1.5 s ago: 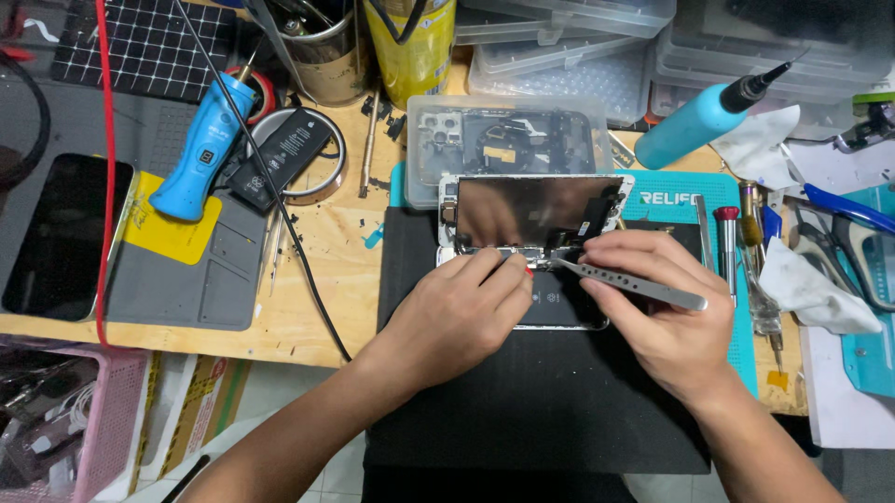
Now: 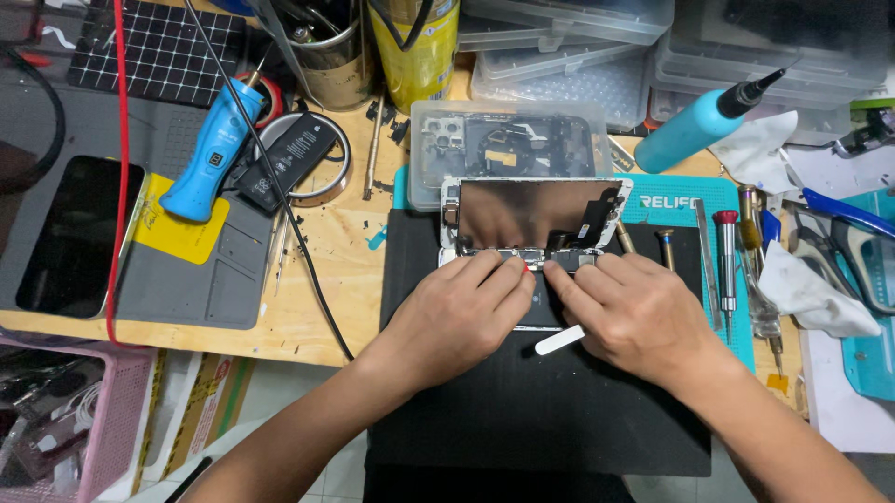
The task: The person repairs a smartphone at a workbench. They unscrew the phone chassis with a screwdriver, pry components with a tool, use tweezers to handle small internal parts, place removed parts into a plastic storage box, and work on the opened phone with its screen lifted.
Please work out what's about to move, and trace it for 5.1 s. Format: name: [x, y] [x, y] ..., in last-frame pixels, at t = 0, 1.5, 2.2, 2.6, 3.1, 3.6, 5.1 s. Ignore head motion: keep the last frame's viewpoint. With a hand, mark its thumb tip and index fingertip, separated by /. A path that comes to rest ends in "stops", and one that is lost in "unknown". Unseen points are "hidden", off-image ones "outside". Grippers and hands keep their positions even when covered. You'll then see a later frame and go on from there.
perforated metal tweezers: [573, 334] [624, 267] [617, 271] [618, 261] [620, 261] [620, 257] [618, 252]
right hand: [588, 321]/[552, 266] [574, 273]/[573, 261] [572, 276]/[567, 261] [568, 270]/[563, 255] [568, 269]/[564, 256] [569, 265]/[566, 255] [569, 261]/[568, 251]

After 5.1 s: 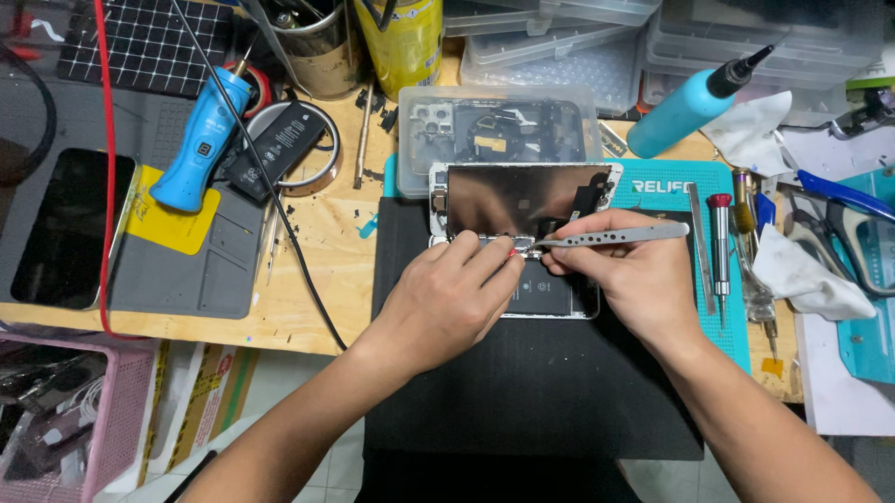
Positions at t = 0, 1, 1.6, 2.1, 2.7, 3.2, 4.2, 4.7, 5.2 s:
perforated metal tweezers: [611, 238] [612, 240] [612, 238] [612, 234] [571, 239] [535, 277] [511, 208] [639, 190] [682, 260]
right hand: [562, 248]/[561, 238] [563, 249]/[562, 239] [563, 248]/[563, 238] [563, 245]/[564, 235] [603, 278]/[585, 282] [589, 302]/[594, 287] [538, 234]/[550, 255] [622, 245]/[606, 238] [624, 298]/[643, 290]

